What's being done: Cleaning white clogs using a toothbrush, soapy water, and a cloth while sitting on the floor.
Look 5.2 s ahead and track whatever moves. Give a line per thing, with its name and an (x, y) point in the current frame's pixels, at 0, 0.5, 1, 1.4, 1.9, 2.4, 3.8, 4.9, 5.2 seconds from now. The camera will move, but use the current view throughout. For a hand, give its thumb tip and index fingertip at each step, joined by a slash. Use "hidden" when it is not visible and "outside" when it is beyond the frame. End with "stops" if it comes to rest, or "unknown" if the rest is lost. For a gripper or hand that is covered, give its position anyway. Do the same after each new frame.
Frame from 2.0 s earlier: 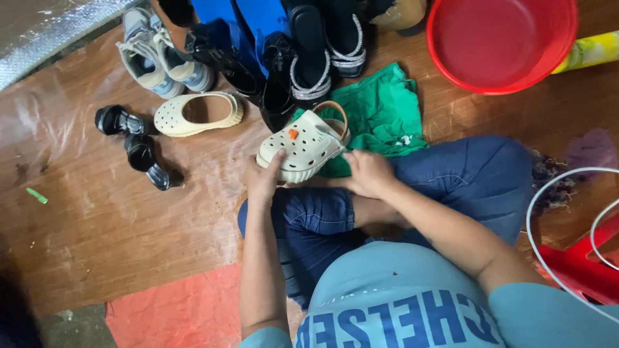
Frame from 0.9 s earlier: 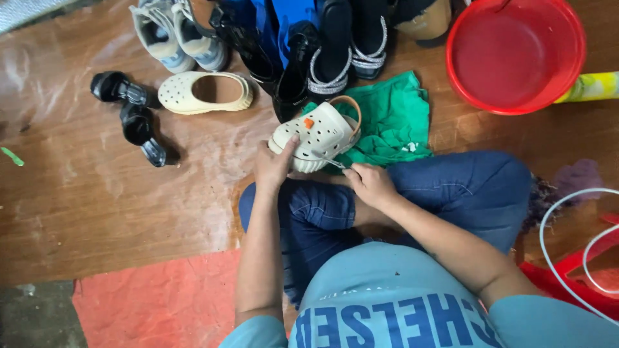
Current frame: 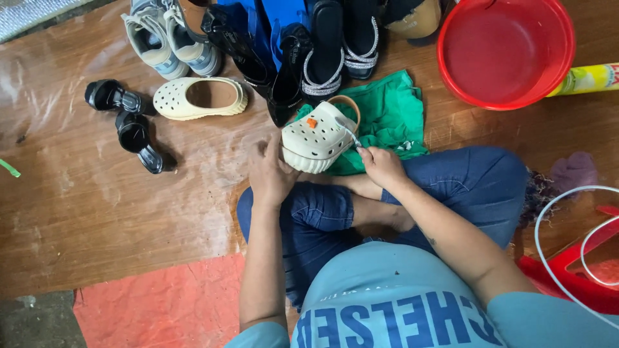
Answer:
white clog with orange charm and brown strap: (318, 136) (312, 134) (312, 129) (310, 130) (311, 128) (310, 130) (335, 140) (319, 139) (331, 144)
toothbrush: (353, 137) (338, 149) (328, 156) (349, 133) (327, 150) (338, 139) (364, 76) (348, 147) hidden
left hand: (305, 166)/(281, 131) (300, 167)/(277, 130) (300, 162)/(273, 130) (303, 163)/(273, 131) (300, 160)/(271, 130) (298, 160)/(268, 133) (306, 167)/(324, 146) (308, 148)/(280, 133) (313, 167)/(294, 129)
right hand: (362, 150)/(367, 163) (347, 167)/(350, 178) (338, 163)/(343, 174) (353, 153)/(357, 167) (342, 165)/(342, 175) (341, 156)/(343, 170) (379, 91)/(395, 95) (362, 163)/(359, 161) (363, 165)/(359, 155)

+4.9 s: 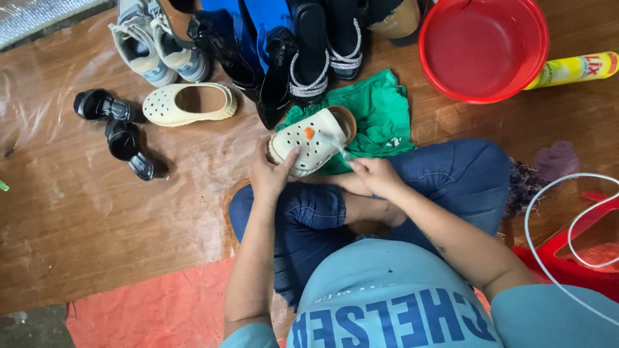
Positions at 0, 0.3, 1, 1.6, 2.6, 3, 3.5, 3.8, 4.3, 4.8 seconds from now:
white clog with orange charm and brown strap: (311, 141) (323, 145) (324, 149) (326, 146) (324, 146) (325, 143) (324, 146) (324, 146) (321, 143) (320, 141)
toothbrush: (340, 149) hidden hidden (366, 132) (317, 154) (314, 150) (322, 149) (345, 149) (335, 152) (352, 128)
left hand: (301, 151)/(272, 137) (306, 169)/(286, 132) (310, 175)/(291, 140) (309, 176)/(291, 141) (313, 178)/(291, 140) (315, 175)/(291, 140) (314, 177)/(292, 140) (311, 175)/(290, 140) (306, 175)/(284, 140) (309, 169)/(283, 139)
right hand: (355, 164)/(352, 162) (356, 165)/(351, 156) (359, 171)/(363, 168) (373, 158)/(373, 163) (344, 174)/(325, 153) (340, 171)/(322, 151) (347, 177)/(331, 151) (360, 173)/(348, 149) (349, 177)/(340, 153) (368, 158)/(356, 138)

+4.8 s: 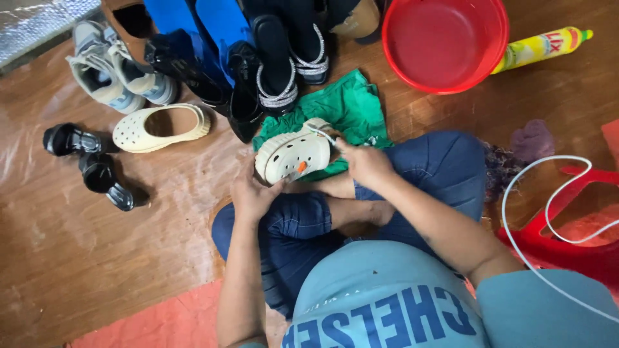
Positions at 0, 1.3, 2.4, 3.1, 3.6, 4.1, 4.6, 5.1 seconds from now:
white clog with orange charm and brown strap: (295, 154) (283, 150) (299, 152) (306, 161) (316, 155) (308, 162) (308, 161) (298, 161)
toothbrush: (327, 136) (447, 107) (459, 106) stops
dark purple patterned frayed cloth: (500, 170) (500, 170) (363, 158) (301, 161) (292, 159) (340, 129) (346, 127) (331, 133)
left hand: (287, 183)/(258, 157) (266, 164)/(239, 157) (297, 171)/(259, 148) (302, 197)/(280, 159) (303, 196)/(282, 168) (304, 191)/(278, 155) (301, 186)/(275, 151) (301, 186)/(276, 150)
right hand: (345, 165)/(331, 147) (451, 128)/(456, 123) (377, 142)/(378, 133) (294, 164)/(301, 128) (306, 184)/(297, 167) (350, 133)/(356, 136) (366, 125)/(354, 111) (330, 170)/(317, 136)

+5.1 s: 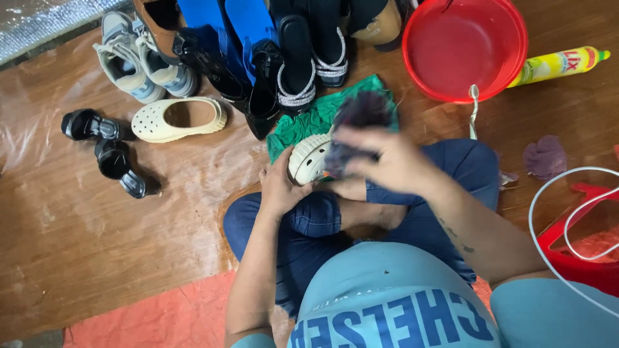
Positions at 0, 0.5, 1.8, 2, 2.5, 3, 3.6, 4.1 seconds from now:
white clog with orange charm and brown strap: (313, 159) (304, 163) (323, 157) (320, 160) (302, 178) hidden hidden hidden
dark purple patterned frayed cloth: (358, 130) (334, 150) (425, 98) (380, 137) (340, 168) (313, 177) (322, 165) (312, 156)
left hand: (314, 184)/(292, 146) (308, 188)/(292, 146) (317, 186)/(292, 147) (318, 185)/(292, 149) (312, 195)/(295, 161) (317, 183)/(307, 178) (315, 192)/(301, 161) (312, 184)/(295, 175)
right hand: (351, 168)/(340, 133) (340, 175)/(342, 136) outside/(609, 104) (504, 211)/(465, 155) (294, 201)/(303, 155) (304, 180)/(311, 146) (312, 188)/(318, 144) (297, 166)/(299, 156)

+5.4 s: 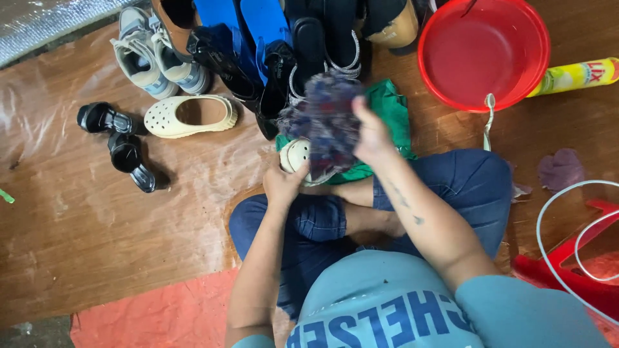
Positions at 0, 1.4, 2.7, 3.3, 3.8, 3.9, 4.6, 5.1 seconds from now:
white clog with orange charm and brown strap: (301, 159) (326, 147) (334, 146) (347, 148) (343, 143) (340, 143) (331, 149) (328, 141)
dark purple patterned frayed cloth: (326, 124) (321, 278) (380, 126) (386, 127) (381, 127) (377, 128) (353, 137) (353, 136)
left hand: (310, 165)/(285, 154) (316, 158)/(287, 148) (326, 174)/(302, 154) (331, 180)/(333, 143) (340, 178)/(321, 144) (343, 176)/(316, 146) (346, 181)/(316, 147) (339, 173)/(312, 142)
right hand: (364, 90)/(338, 99) (316, 275)/(320, 264) (364, 133)/(372, 131) (374, 127)/(383, 131) (366, 140)/(374, 137) (364, 143)/(375, 142) (342, 153)/(345, 129) (349, 148)/(338, 143)

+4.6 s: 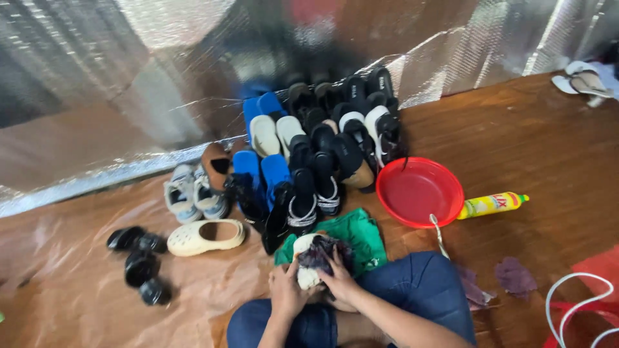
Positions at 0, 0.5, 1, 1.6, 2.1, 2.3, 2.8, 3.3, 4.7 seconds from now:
white clog with orange charm and brown strap: (309, 259) (307, 255) (302, 253) (305, 254) (304, 257) (296, 254) (295, 252) (299, 256) (309, 269)
dark purple patterned frayed cloth: (327, 255) (326, 253) (326, 249) (325, 232) (324, 244) (321, 254) (311, 240) (319, 249) (306, 243)
left hand: (322, 288)/(297, 258) (316, 282)/(294, 255) (314, 283)/(293, 255) (310, 288)/(296, 256) (307, 293)/(296, 258) (305, 285)/(287, 257) (304, 283)/(285, 257) (306, 286)/(288, 258) (305, 296)/(303, 260)
right hand: (318, 269)/(320, 249) (324, 263)/(315, 260) (321, 257)/(315, 262) (318, 239)/(328, 249) (323, 251)/(329, 242) (321, 256)/(323, 257) (306, 256)/(310, 245) (313, 251)/(310, 239) (298, 256)/(294, 239)

